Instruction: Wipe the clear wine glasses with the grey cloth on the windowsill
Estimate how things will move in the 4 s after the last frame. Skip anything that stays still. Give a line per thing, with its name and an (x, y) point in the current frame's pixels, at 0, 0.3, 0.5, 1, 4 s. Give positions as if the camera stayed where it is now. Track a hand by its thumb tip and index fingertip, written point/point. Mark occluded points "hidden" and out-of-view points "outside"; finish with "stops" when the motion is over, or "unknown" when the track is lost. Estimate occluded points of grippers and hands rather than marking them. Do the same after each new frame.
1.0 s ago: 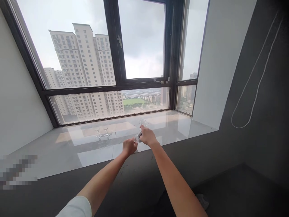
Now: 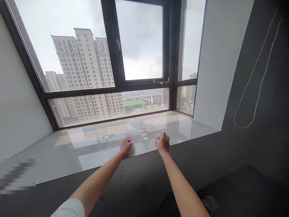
clear wine glass: (129, 140) (131, 133) (133, 130) stops
left hand: (131, 142)/(132, 141) (135, 139)/(133, 138) (138, 134)/(135, 133) (128, 132)/(127, 130) unknown

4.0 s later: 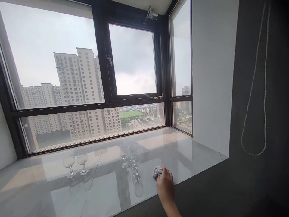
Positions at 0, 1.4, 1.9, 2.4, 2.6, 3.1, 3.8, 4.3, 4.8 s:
grey cloth: (158, 173) (158, 174) (158, 174) (130, 175) (116, 170) (118, 179) (121, 171) (150, 174) (151, 176)
clear wine glass: (83, 162) hidden (99, 170) (113, 177) (115, 179) (111, 175) (114, 178) (114, 177) (112, 179)
right hand: (161, 176)/(159, 169) (161, 174)/(162, 168) (160, 174)/(162, 168) (132, 178)/(135, 168) (118, 174)/(117, 163) (116, 181)/(122, 170) (126, 176)/(122, 165) (154, 176)/(153, 167) (154, 176)/(154, 168)

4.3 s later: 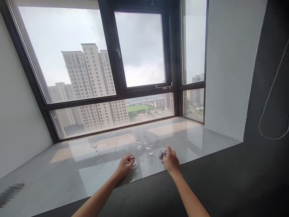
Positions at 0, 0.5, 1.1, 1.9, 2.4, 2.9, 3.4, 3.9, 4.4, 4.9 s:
clear wine glass: (132, 155) (131, 156) (131, 153) (130, 154) (131, 154) (135, 154) (138, 146) stops
left hand: (135, 159)/(135, 161) (134, 161)/(134, 162) (133, 159)/(133, 161) (134, 159)/(134, 160) (135, 160)/(135, 161) (137, 159)/(137, 162) (141, 151)/(140, 152) (140, 149)/(139, 150) (139, 149)/(139, 149) (117, 147)/(116, 145)

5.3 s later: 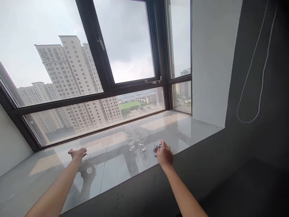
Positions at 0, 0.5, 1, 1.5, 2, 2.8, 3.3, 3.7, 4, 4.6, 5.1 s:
grey cloth: (157, 147) (157, 148) (157, 148) (157, 148) (140, 153) (135, 152) (144, 152) (162, 145) stops
clear wine glass: (83, 151) (101, 151) (132, 156) (135, 155) (135, 156) (133, 156) (134, 155) (134, 152) (131, 150) (131, 150) (128, 151)
left hand: (86, 150)/(75, 147) (104, 150)/(102, 148) (133, 159)/(134, 156) (135, 158)/(135, 154) (134, 158)/(134, 153) (133, 158)/(133, 156) (133, 157)/(133, 155) (134, 155)/(134, 151) (133, 152)/(132, 150) (132, 153)/(132, 151) (137, 154)/(137, 151)
right hand: (160, 148)/(161, 143) (160, 148)/(160, 143) (160, 148)/(161, 143) (160, 148)/(161, 142) (144, 154)/(144, 143) (138, 156)/(136, 144) (148, 151)/(149, 141) (166, 145)/(165, 140) (166, 145)/(169, 137) stops

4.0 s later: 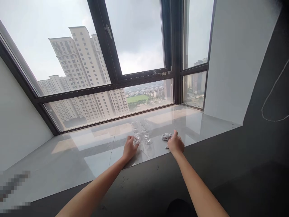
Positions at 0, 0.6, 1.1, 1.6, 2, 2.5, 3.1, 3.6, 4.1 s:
clear wine glass: hidden hidden (138, 136) (137, 137) (135, 138) (118, 138) (104, 137) stops
clear wine glass: (136, 140) (136, 140) (133, 140) (132, 141) (128, 141) (110, 142) (97, 140) (96, 141) (95, 141)
left hand: (138, 142)/(137, 141) (137, 143)/(137, 141) (142, 144)/(142, 142) (142, 144)/(143, 141) (138, 145)/(139, 142) (120, 145)/(122, 142) (107, 141)/(108, 139) (107, 142)/(106, 141) (106, 142)/(105, 142)

